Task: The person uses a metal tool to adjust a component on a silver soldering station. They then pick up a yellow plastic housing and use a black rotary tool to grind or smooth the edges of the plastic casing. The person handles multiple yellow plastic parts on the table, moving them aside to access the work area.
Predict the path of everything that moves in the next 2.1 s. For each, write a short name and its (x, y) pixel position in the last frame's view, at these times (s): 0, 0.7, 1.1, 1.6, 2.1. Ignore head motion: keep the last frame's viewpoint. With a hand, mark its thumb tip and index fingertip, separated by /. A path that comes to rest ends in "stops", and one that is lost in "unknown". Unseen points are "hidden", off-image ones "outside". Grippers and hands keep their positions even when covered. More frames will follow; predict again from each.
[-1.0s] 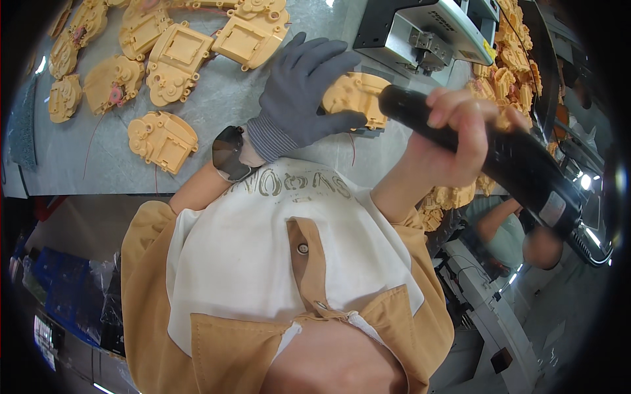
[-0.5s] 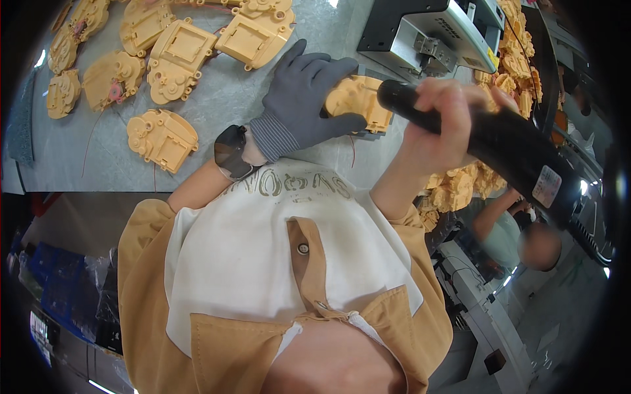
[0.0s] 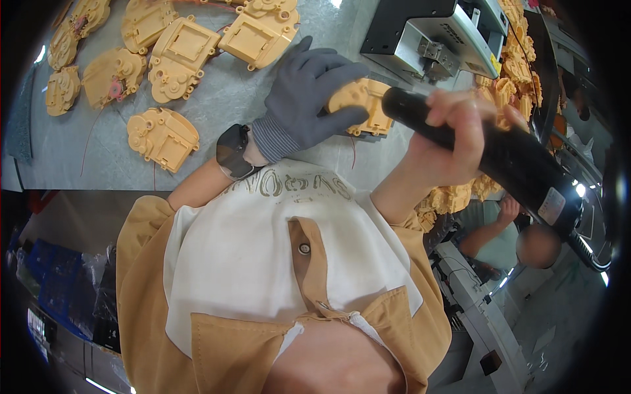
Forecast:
black electric screwdriver: (490, 150) (493, 164) (492, 162) (492, 152) (489, 140)
left hand: (357, 114)/(365, 73) (357, 104)/(361, 93) (358, 106)/(369, 89) (359, 112)/(361, 61) (359, 110)/(360, 66)
right hand: (473, 112)/(503, 100) (496, 142)/(527, 116) (497, 142)/(530, 117) (472, 111)/(500, 103) (453, 89)/(504, 91)

